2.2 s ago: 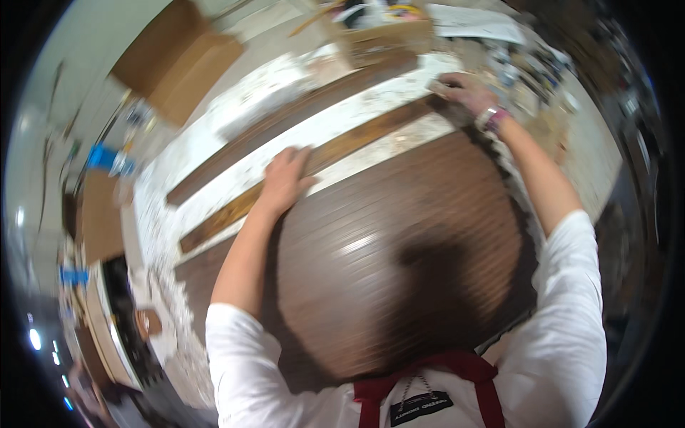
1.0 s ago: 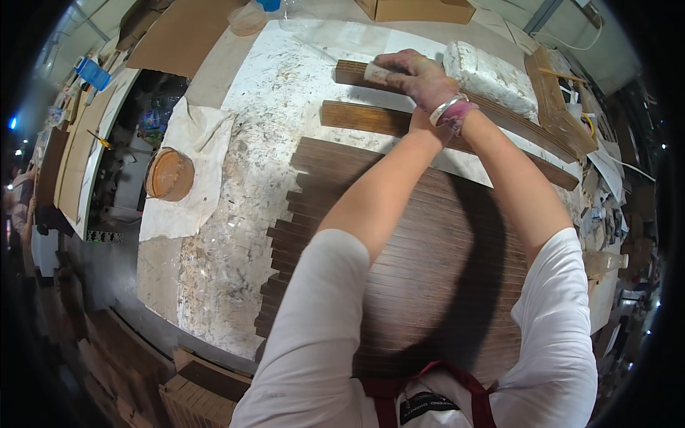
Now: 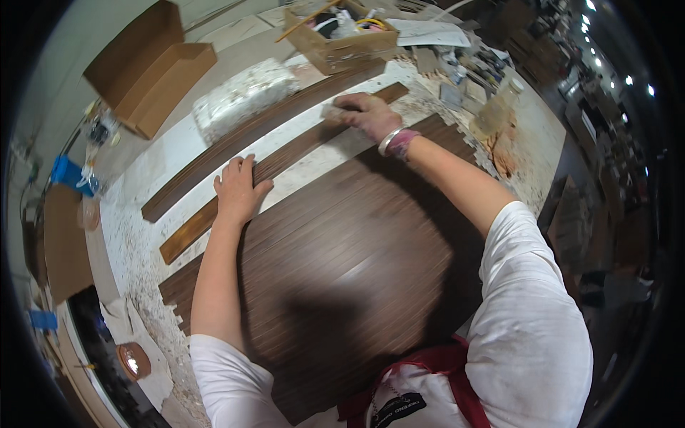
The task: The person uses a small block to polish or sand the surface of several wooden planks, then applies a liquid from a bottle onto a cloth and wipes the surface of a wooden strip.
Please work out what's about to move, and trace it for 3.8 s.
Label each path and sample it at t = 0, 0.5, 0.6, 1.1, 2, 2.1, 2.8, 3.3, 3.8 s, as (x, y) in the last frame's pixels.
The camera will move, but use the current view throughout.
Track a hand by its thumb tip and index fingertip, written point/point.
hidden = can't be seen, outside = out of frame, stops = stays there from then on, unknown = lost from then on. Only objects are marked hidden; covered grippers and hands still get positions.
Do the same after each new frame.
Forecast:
small sanding block: (334, 113) (408, 82) (399, 87) (440, 93) (422, 87) (417, 82) (367, 87) (160, 253) (158, 203)
brown wooden plank: (280, 159) (293, 158) (295, 159) (300, 183) (287, 149) (292, 154) (272, 164) (278, 163) (261, 162)
left hand: (264, 181)/(254, 158) (276, 187)/(267, 165) (276, 188)/(267, 164) (279, 190)/(279, 186) (281, 166)/(270, 146) (284, 173)/(273, 153) (261, 189)/(248, 159) (253, 184)/(246, 170) (238, 164)/(233, 149)
right hand: (335, 119)/(332, 105) (403, 79)/(409, 78) (396, 83)/(399, 83) (446, 93)/(442, 86) (425, 83)/(425, 80) (414, 80)/(417, 77) (369, 89)/(361, 79) (159, 247)/(153, 251) (164, 198)/(153, 194)

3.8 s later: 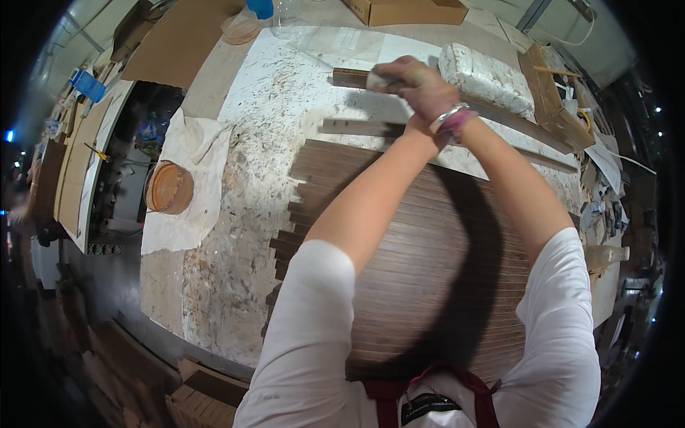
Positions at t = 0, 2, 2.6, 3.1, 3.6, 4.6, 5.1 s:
small sanding block: (380, 82) (569, 175) (586, 211) (586, 218) (580, 194) (475, 114) (345, 75)
brown wooden plank: (462, 139) (483, 150) (486, 167) (485, 177) (485, 177) hidden hidden
brown wooden plank: (476, 105) (476, 105) (476, 105) (477, 118) (475, 143) (458, 139) (412, 123)
left hand: (459, 126)/(460, 111) (478, 162)/(484, 140) (490, 169)/(484, 159) (473, 118)/(464, 109) (475, 153)/(480, 133) (434, 137)/(438, 124) (474, 135)/(473, 117)
right hand: (393, 85)/(382, 72) (571, 172)/(570, 174) (587, 213)/(589, 205) (591, 223)/(589, 214) (583, 193)/(582, 191) (480, 115)/(474, 100) (348, 81)/(342, 80)

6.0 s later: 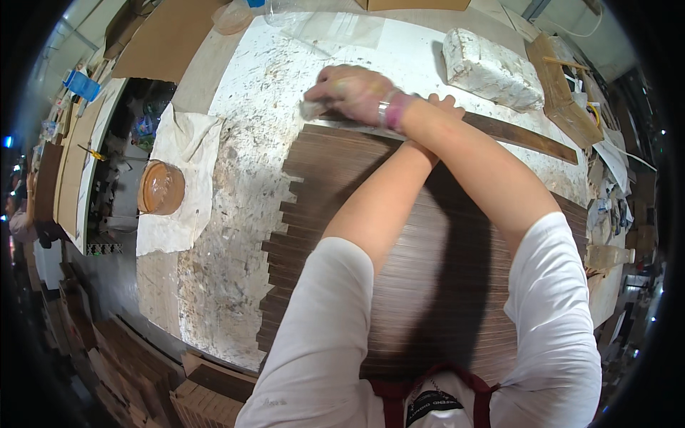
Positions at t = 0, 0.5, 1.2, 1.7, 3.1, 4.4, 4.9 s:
small sanding block: (314, 107) (477, 106) (575, 156) (595, 191) (196, 186) (193, 198) (193, 198)
brown wooden plank: (471, 120) (453, 123) (484, 131) (487, 131) hidden hidden hidden
batch of dark wooden strips: (423, 246) (423, 246) (423, 246) (423, 246) (423, 246) (460, 231) (463, 185)
left hand: (461, 130)/(458, 115) (430, 129)/(436, 112) (461, 142)/(468, 117) (470, 138)/(474, 120) (197, 194)/(183, 189) (363, 355)/(376, 337) (402, 305)/(411, 276)
right hand: (339, 97)/(318, 93) (484, 114)/(479, 95) (578, 152)/(578, 154) (596, 198)/(596, 188) (518, 332)/(525, 308) (509, 351)/(508, 347) (533, 292)/(532, 290)

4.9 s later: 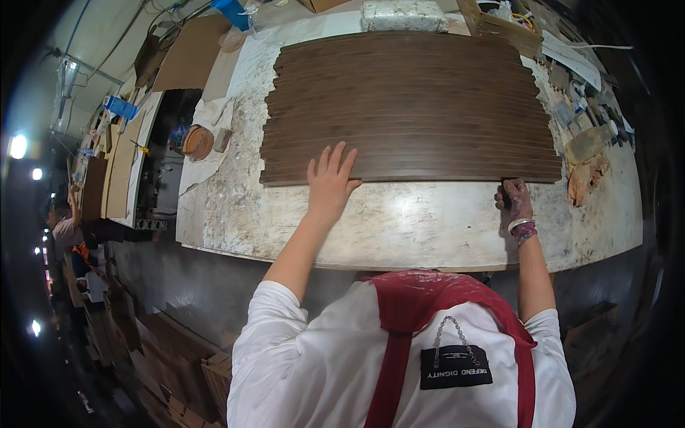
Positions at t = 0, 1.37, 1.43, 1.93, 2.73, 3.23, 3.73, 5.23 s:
batch of dark wooden strips: (407, 105) (529, 110) stops
orange cloth: (584, 180) (631, 238) (617, 248) (533, 270) (621, 262) (553, 229) (563, 213) (593, 235)
clear bottle with white cap: (591, 142) (591, 142) (591, 142) (591, 142) (591, 142) (591, 142) (591, 142) (592, 179)
left hand: (359, 184)/(354, 152) (341, 180)/(339, 159) (328, 176)/(326, 155) (489, 226)/(500, 194) (506, 180)/(509, 160) (549, 181)/(549, 193) (589, 171)/(581, 172) (587, 183)/(599, 173)
right hand: (504, 183)/(506, 183) (642, 247)/(643, 241) (638, 251)/(639, 244) (554, 267)/(549, 240) (645, 229)/(647, 219) (585, 230)/(586, 220) (575, 222)/(565, 203) (595, 243)/(593, 232)

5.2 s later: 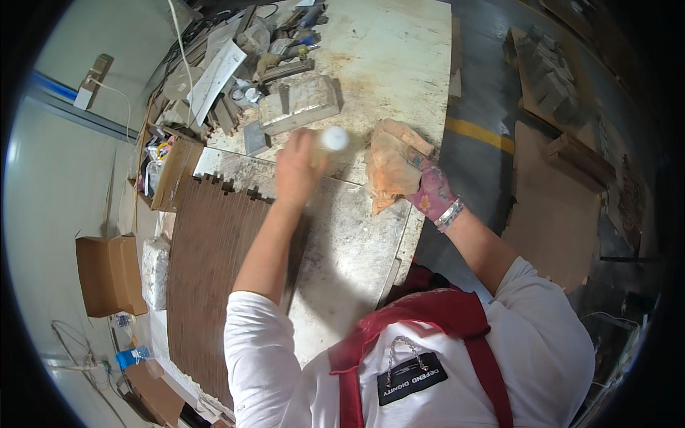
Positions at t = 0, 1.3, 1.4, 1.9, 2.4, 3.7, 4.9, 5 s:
orange cloth: (394, 163) (397, 178) (391, 176) (375, 122) (368, 182) (275, 423) (284, 382) (286, 371)
clear bottle with white cap: (319, 153) (332, 163) (328, 160) (303, 97) (287, 129) hidden (294, 121) (294, 121)
dark wooden strip: hidden hidden hidden hidden hidden (283, 387) (293, 366) (294, 377)
left hand: (324, 158)/(314, 136) (321, 164)/(352, 144) (322, 164)/(352, 143) (323, 123)/(294, 98) (297, 163)/(261, 153) (281, 416)/(274, 414) (290, 418)/(285, 416) (290, 418)/(283, 417)
right hand: (411, 151)/(398, 144) (418, 167)/(406, 156) (411, 163)/(397, 153) (411, 103)/(390, 104) (389, 163)/(375, 161) (285, 421)/(278, 423) (296, 399)/(292, 395) (296, 378)/(292, 372)

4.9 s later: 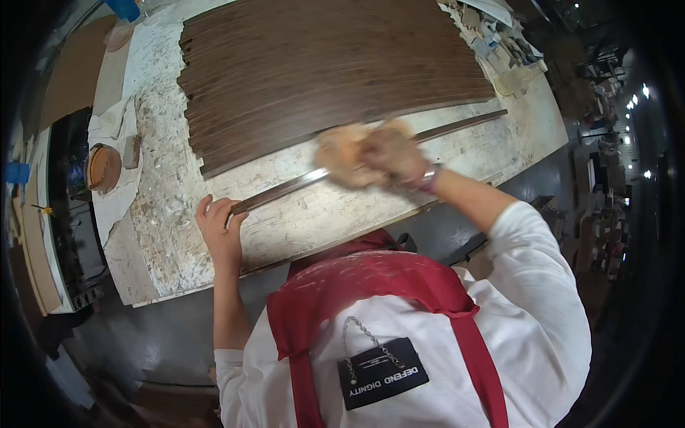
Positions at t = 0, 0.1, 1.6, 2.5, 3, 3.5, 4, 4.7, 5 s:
orange cloth: (351, 153) (378, 145) (467, 117) (509, 106) (514, 117) (527, 129) (502, 117) (508, 116) (484, 121)
dark wooden strip: (380, 151) (344, 164) (370, 149) (411, 140) (417, 146) (416, 147) (403, 150) stops
left hand: (244, 214)/(241, 204) (239, 214)/(234, 205) (218, 211)/(215, 199) (366, 163)/(357, 154) (368, 169)/(361, 161) (366, 174)/(360, 153) (309, 193)/(314, 176) stops
right hand: (325, 187)/(322, 179) (377, 162)/(376, 153) (472, 126)/(470, 122) (510, 116)/(512, 110) (511, 118)/(509, 114) (528, 129)/(532, 125) (511, 125)/(512, 119) (506, 125)/(510, 117) (502, 133)/(509, 123)

